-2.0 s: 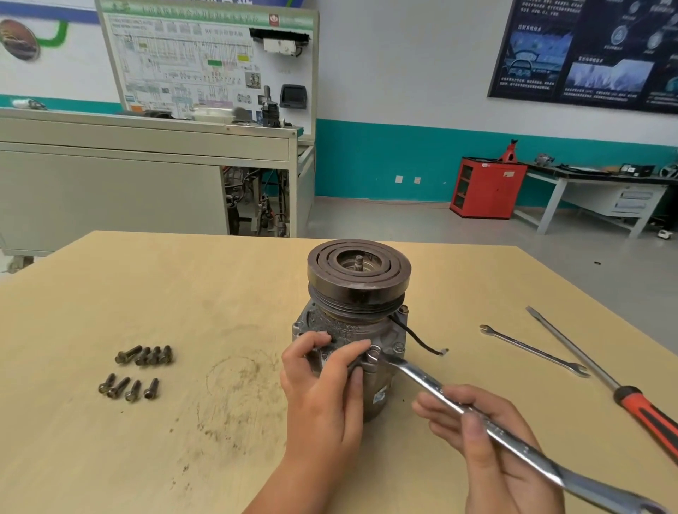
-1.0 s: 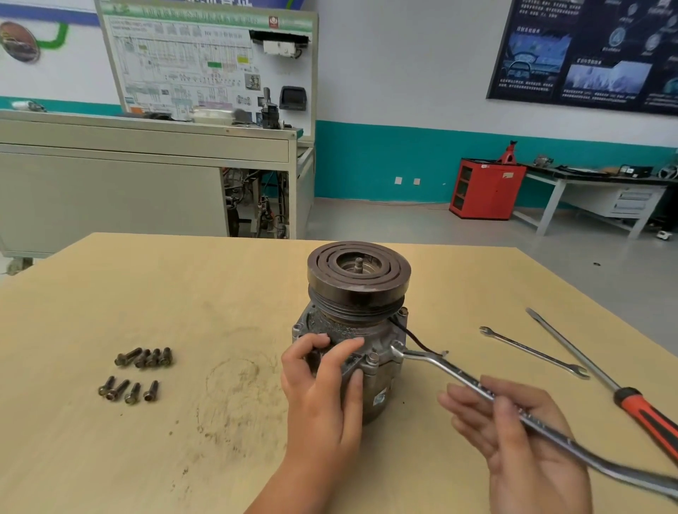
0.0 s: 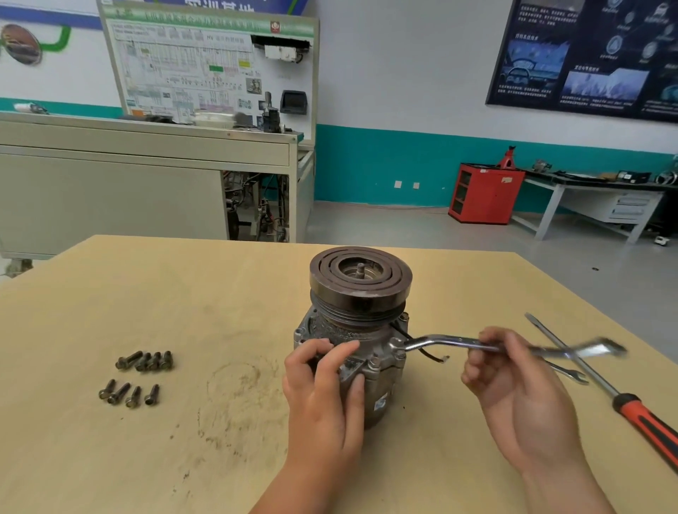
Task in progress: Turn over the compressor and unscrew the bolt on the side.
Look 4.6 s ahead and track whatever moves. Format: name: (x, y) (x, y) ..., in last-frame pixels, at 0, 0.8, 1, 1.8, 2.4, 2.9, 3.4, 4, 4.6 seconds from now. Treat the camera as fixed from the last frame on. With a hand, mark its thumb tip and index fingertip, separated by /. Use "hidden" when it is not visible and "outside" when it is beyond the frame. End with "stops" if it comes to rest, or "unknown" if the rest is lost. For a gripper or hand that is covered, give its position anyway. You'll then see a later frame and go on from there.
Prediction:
long silver offset ring wrench: (504, 348) (504, 379) (429, 313) (504, 423) (493, 329) (501, 426) (428, 304) (498, 442) (455, 326)
left hand: (356, 375)/(353, 338) (356, 375)/(370, 353) (354, 375)/(377, 360) (355, 373)/(368, 347) (355, 374)/(353, 332) (356, 377)/(365, 347) (353, 373)/(377, 346) (357, 375)/(369, 345) (354, 375)/(349, 330)
right hand: (505, 335)/(484, 344) (480, 357)/(453, 364) (430, 307)/(414, 312) (468, 401)/(449, 394) (507, 315)/(486, 320) (463, 388)/(449, 397) (420, 286)/(411, 296) (453, 431)/(444, 410) (460, 311)/(441, 315)

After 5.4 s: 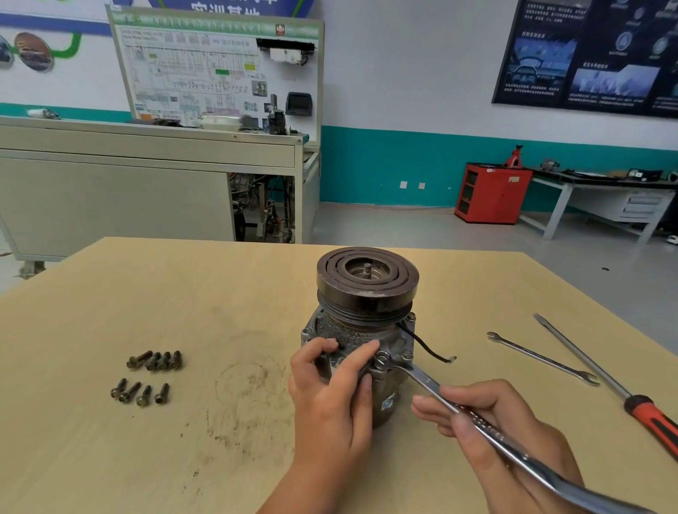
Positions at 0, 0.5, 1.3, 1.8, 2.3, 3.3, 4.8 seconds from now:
long silver offset ring wrench: (498, 440) (430, 310) (510, 441) (465, 326) (506, 443) (518, 403) (441, 307)
right hand: (462, 422)/(438, 387) (433, 305)/(419, 311) (469, 420)/(444, 405) (470, 299)/(453, 316) (456, 411)/(437, 391) (481, 379)/(445, 375) (441, 291)/(437, 305)

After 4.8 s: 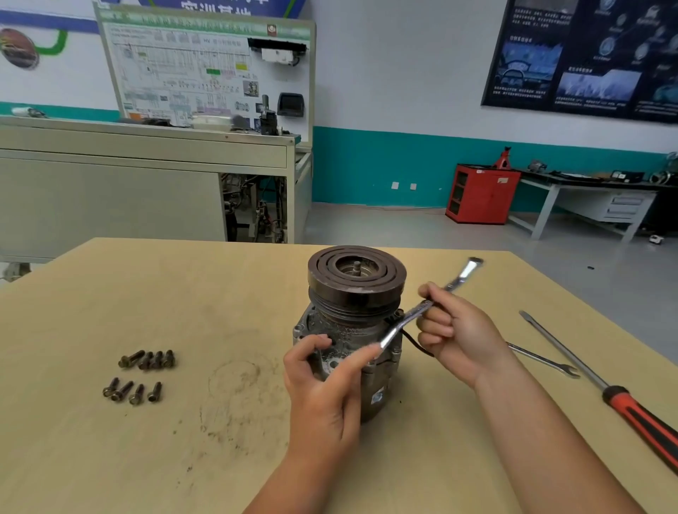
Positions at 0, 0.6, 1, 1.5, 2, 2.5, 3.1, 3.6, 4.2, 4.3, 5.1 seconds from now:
long silver offset ring wrench: (428, 303) (486, 436) (424, 306) (504, 409) (426, 305) (507, 400) (488, 424) (422, 307) (498, 424) (496, 424) (515, 381)
left hand: (351, 366)/(371, 340) (353, 366)/(360, 334) (351, 367)/(375, 343) (352, 368)/(353, 331) (352, 366)/(375, 347) (353, 367)/(350, 333) (354, 367)/(365, 342) (351, 367)/(374, 346) (352, 367)/(355, 331) (351, 367)/(362, 334) (351, 367)/(348, 327)
right hand: (429, 288)/(425, 301) (451, 412)/(425, 399) (428, 294)/(412, 303) (478, 389)/(444, 385) (434, 295)/(416, 305) (497, 390)/(469, 386) (463, 423)/(447, 387) (419, 298)/(405, 303) (478, 397)/(433, 390) (462, 404)/(430, 392) (509, 372)/(483, 368)

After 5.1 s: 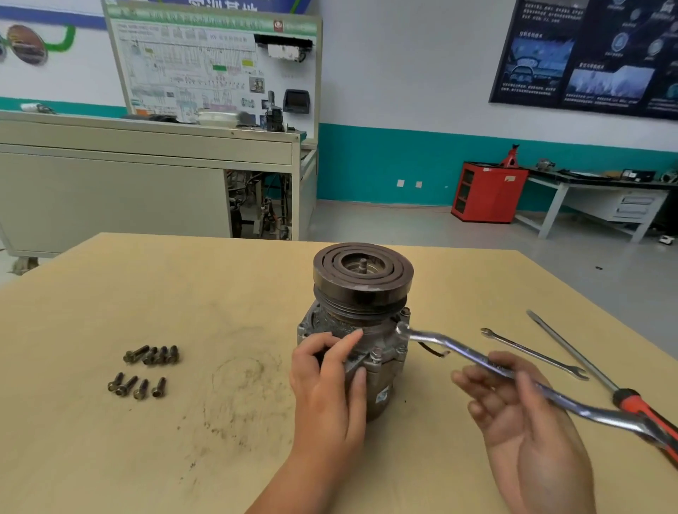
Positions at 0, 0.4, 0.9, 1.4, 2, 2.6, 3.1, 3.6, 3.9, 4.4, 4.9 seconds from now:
long silver offset ring wrench: (525, 383) (507, 415) (506, 369) (517, 338) (486, 432) (513, 346) (489, 432) (506, 375) (435, 305) (525, 390) (508, 398)
left hand: (357, 366)/(354, 325) (359, 367)/(368, 337) (358, 364)/(374, 340) (357, 367)/(359, 331) (356, 366)/(374, 337) (359, 366)/(350, 321) (361, 365)/(367, 332) (358, 363)/(372, 334) (357, 364)/(382, 345) (362, 365)/(361, 326) (361, 366)/(370, 337)
right hand: (518, 374)/(492, 369) (468, 391)/(443, 385) (492, 343)/(455, 350) (520, 327)/(502, 328) (448, 423)/(431, 398) (518, 338)/(497, 341) (463, 426)/(438, 406) (494, 354)/(468, 364) (436, 288)/(427, 301) (496, 377)/(489, 387) (476, 372)/(449, 379)

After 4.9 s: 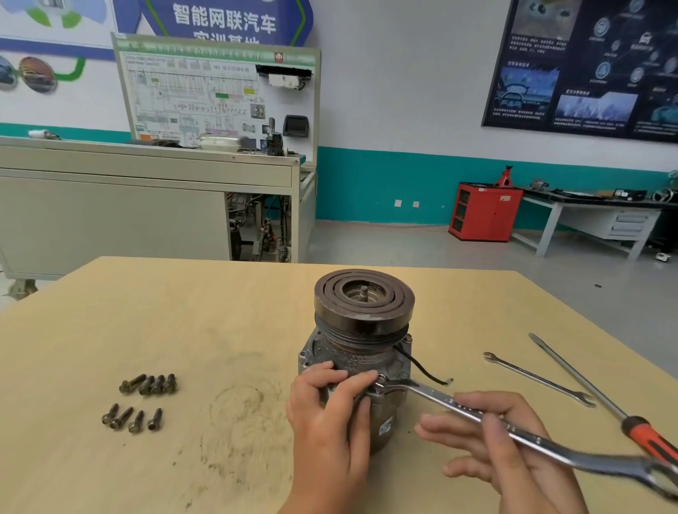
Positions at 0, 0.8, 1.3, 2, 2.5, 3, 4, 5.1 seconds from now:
long silver offset ring wrench: (515, 432) (523, 445) (502, 383) (514, 445) (502, 466) (485, 354) (420, 327) (478, 408)
left hand: (363, 397)/(372, 367) (364, 399)/(363, 358) (361, 393)/(381, 372) (363, 396)/(362, 356) (363, 394)/(373, 366) (359, 394)/(361, 350) (357, 396)/(384, 374) (479, 494)/(489, 425)
right hand: (481, 405)/(454, 412) outside/(468, 427) (474, 365)/(457, 363) (525, 508)/(464, 427) (457, 456)/(427, 411) (496, 336)/(473, 350) (423, 316)/(416, 331) (457, 370)/(451, 362)

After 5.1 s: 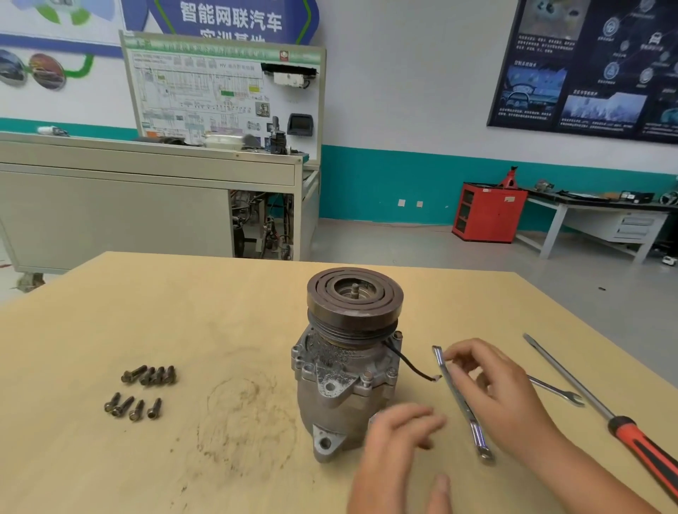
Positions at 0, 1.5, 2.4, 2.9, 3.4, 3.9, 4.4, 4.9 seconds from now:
long silver offset ring wrench: (462, 403) (497, 412) (485, 445) (460, 357) (440, 456) (443, 334) (470, 451) (419, 334)
left hand: (455, 481)/(467, 417) (526, 459)/(499, 382) (364, 385)/(364, 358) (348, 386)/(361, 350) (351, 389)/(353, 349) (347, 391)/(365, 352) (349, 390)/(351, 348) (360, 380)/(387, 374)
right hand: (444, 366)/(437, 358) (489, 393)/(470, 379) (432, 416)/(401, 390) (448, 342)/(431, 342) (413, 459)/(393, 403) (443, 309)/(431, 329) (431, 446)/(406, 415) (412, 311)/(415, 332)

